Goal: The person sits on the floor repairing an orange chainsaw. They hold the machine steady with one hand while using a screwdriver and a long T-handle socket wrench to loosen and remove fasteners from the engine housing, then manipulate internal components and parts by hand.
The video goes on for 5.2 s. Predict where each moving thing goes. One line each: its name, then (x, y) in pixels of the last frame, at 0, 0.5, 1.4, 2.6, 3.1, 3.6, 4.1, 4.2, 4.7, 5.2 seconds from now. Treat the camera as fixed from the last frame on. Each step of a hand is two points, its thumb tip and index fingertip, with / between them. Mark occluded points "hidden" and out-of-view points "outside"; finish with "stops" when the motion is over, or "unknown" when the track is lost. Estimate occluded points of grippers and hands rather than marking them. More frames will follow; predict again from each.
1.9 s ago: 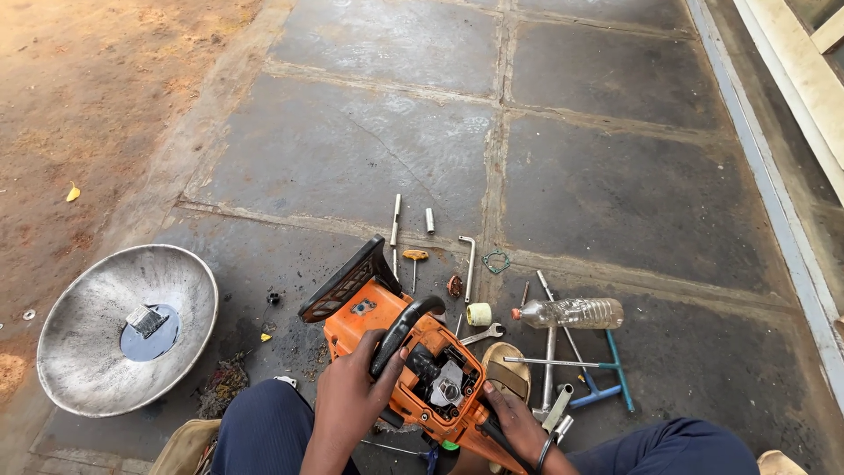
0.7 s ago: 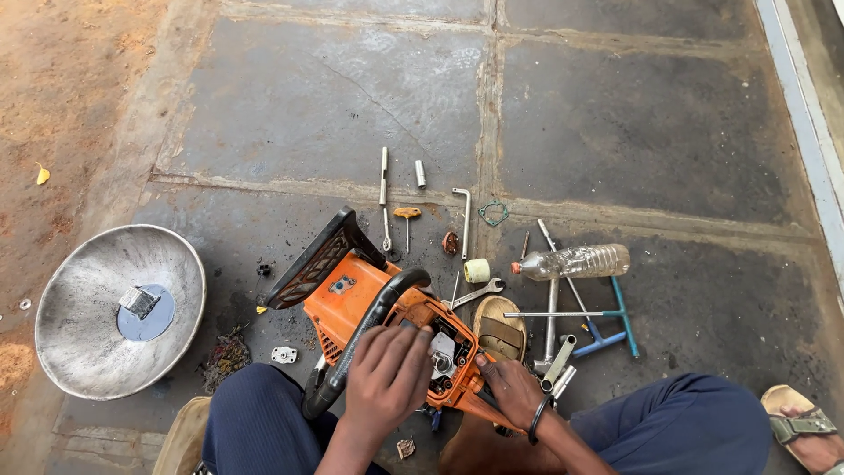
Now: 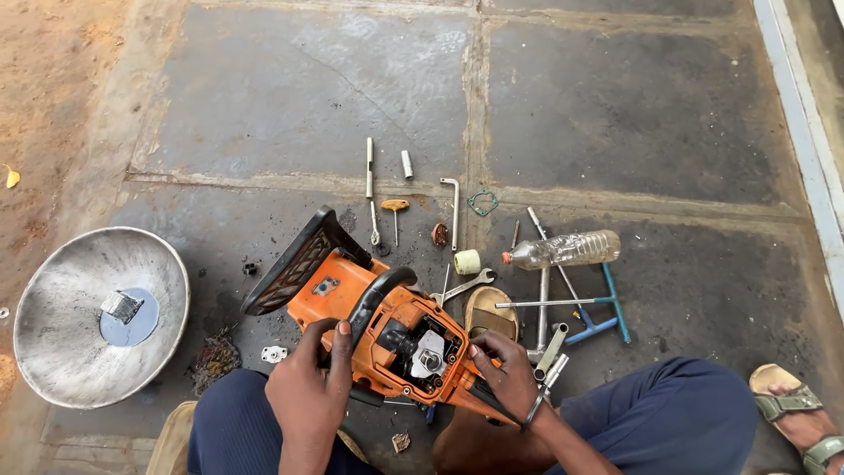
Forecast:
orange chainsaw: (380, 322) (378, 318) (386, 325) (393, 327) (393, 328) (397, 321) stops
left hand: (344, 327)/(334, 327) (334, 319)/(327, 323) (362, 331)/(350, 342) (368, 330)/(360, 352) (369, 331)/(362, 349) (363, 324)/(356, 324) (351, 319)/(361, 333) stops
right hand: (472, 349)/(472, 350) (472, 347)/(473, 348) (478, 346)/(477, 354) (484, 345)/(482, 356) (485, 342)/(482, 354) (470, 393)/(474, 358) (473, 396)/(487, 380) (472, 396)/(487, 385) (462, 389)/(474, 364) (478, 359)/(480, 364)

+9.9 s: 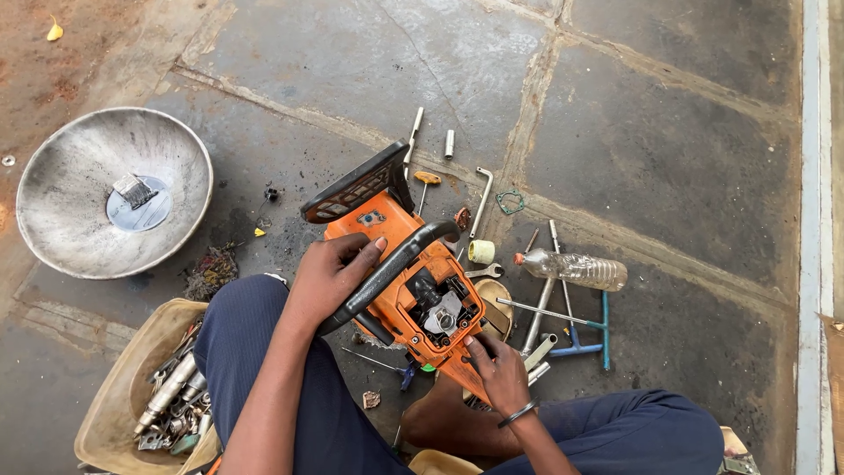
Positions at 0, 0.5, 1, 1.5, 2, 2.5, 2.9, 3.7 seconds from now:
left hand: (380, 242)/(370, 260) (378, 241)/(369, 260) (376, 238)/(368, 258) (377, 239)/(369, 254) (375, 238)/(368, 253) (373, 239)/(365, 245) (370, 226)/(302, 184) (400, 270)/(366, 196)
right hand: (469, 339)/(473, 338) (469, 338)/(471, 334) (470, 337)/(471, 336) (470, 335)/(470, 336) (453, 364)/(483, 338) (458, 358)/(476, 345) stops

